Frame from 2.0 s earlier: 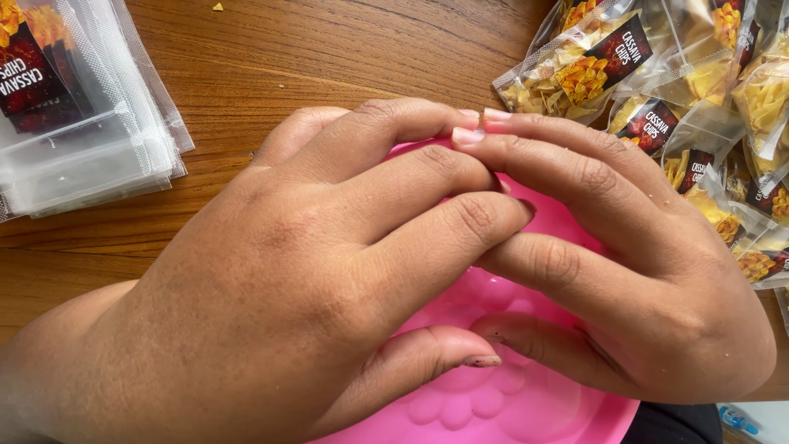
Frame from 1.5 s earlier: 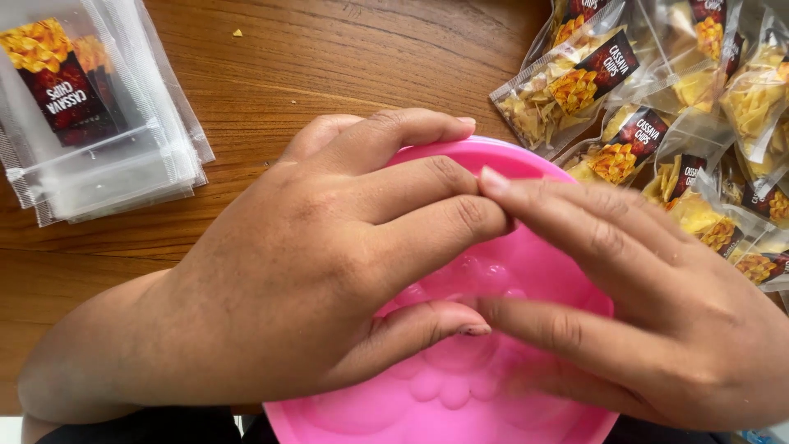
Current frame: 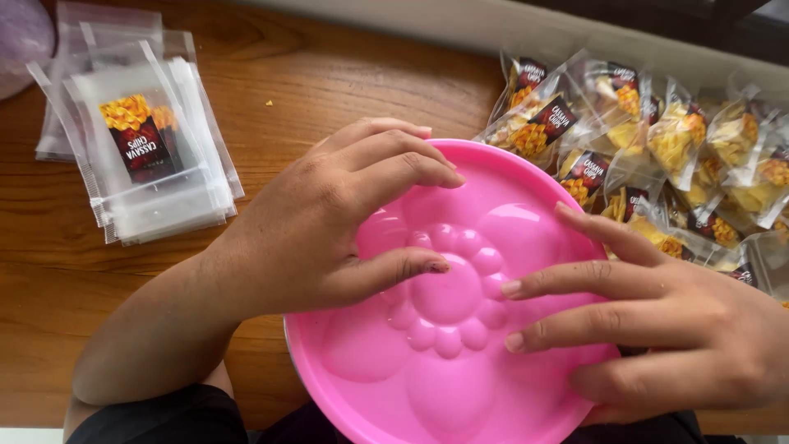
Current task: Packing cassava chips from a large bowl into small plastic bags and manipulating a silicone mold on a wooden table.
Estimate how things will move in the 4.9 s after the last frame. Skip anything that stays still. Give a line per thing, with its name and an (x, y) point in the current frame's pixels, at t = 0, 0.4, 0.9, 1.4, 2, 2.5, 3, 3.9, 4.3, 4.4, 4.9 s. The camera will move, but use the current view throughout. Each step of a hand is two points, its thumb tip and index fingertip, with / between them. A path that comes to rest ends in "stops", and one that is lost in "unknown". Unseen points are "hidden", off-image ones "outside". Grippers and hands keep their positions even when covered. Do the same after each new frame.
pink flower-patterned lid: (446, 294) (522, 200) (433, 107) (397, 136) stops
clear labeled cassava chips bag: (138, 138) (138, 138) (93, 135) (104, 126) (101, 99) (106, 111) (151, 109) (395, 54) (389, 65) (397, 61) (441, 66)
left hand: (449, 262)/(454, 184) (344, 111)/(391, 81) (219, 126)/(163, 51) (199, 126)/(170, 54) (196, 114)/(137, 39) (205, 107)/(154, 40) (246, 124)/(150, 33) (410, 120)/(394, 87) (395, 97)/(352, 47) (351, 65)/(306, 20) (379, 102)/(373, 110)
right hand: (577, 411)/(585, 384) (680, 163)/(680, 125) (495, 64)/(488, 45) (449, 115)/(457, 71) (450, 118)/(448, 75) (442, 130)/(438, 91) (441, 124)/(430, 90) (432, 98)/(424, 60) (434, 99)/(423, 64) (447, 87)/(437, 56) (422, 97)/(468, 68)

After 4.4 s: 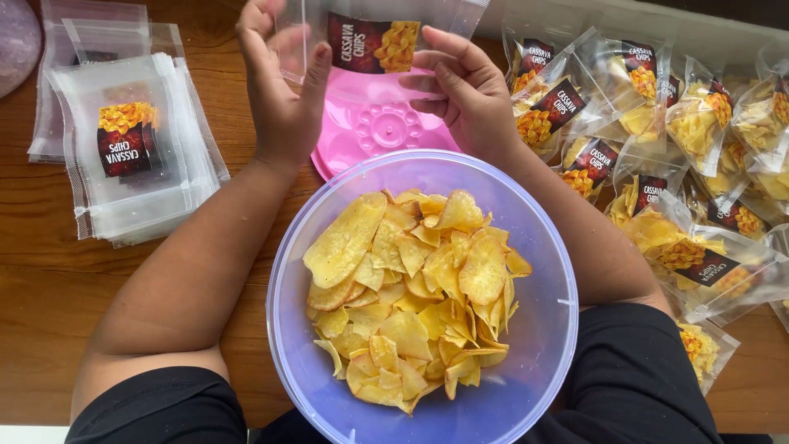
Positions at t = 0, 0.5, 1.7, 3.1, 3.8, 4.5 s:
clear labeled cassava chips bag: (372, 43) (417, 46) (331, 70) (337, 82) (342, 81) (350, 87)
left hand: (329, 50)/(280, 3) (361, 89)/(354, 97) (410, 129)/(363, 118) (397, 127)/(385, 112) (401, 125)/(382, 115) (410, 137)/(372, 121)
right hand: (438, 70)/(425, 37) (408, 81)/(456, 48) (391, 133)/(377, 97) (387, 130)/(399, 109) (389, 125)/(401, 107) (399, 124)/(389, 87)

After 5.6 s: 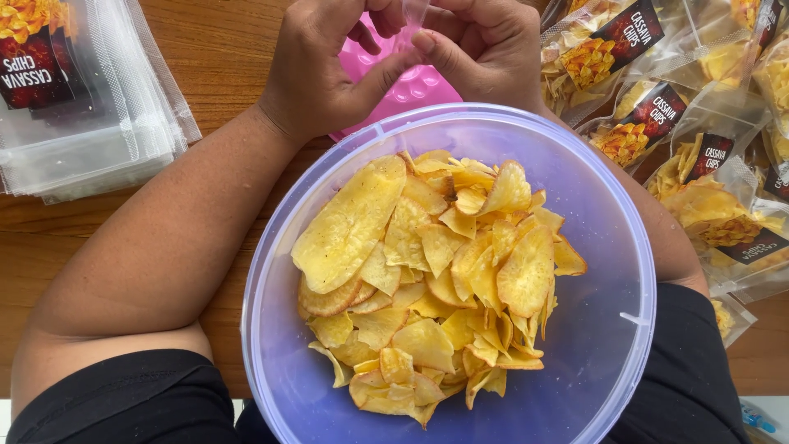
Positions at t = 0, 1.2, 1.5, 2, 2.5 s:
clear labeled cassava chips bag: (407, 15) (407, 5) (418, 15) (387, 7) (352, 11)
left hand: (425, 56)/(393, 30) (407, 48)/(408, 22) (406, 30)/(382, 52) (374, 20)/(352, 52) (410, 45)/(387, 85)
right hand: (418, 44)/(406, 2) (403, 42)/(400, 52) (416, 31)/(431, 55) (447, 3)/(457, 23) (417, 31)/outside

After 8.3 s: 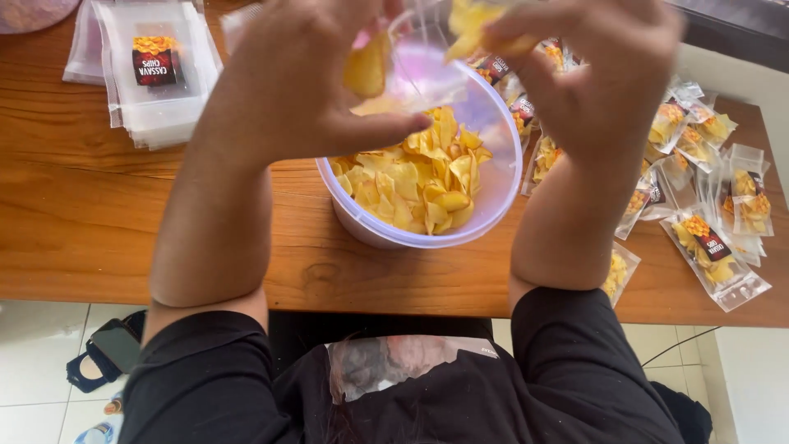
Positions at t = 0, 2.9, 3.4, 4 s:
clear labeled cassava chips bag: (376, 59) (384, 67) (336, 41) (382, 68)
handful of yellow cassava chips: hidden hidden (453, 121) (480, 69)
left hand: (423, 112)/(386, 33) (400, 73)/(344, 54) (402, 85)/(302, 45) (420, 119)/(361, 65)
right hand: (481, 69)/(483, 58) (485, 110)/(523, 45) (437, 128)/(432, 120) (483, 46)/(509, 43)

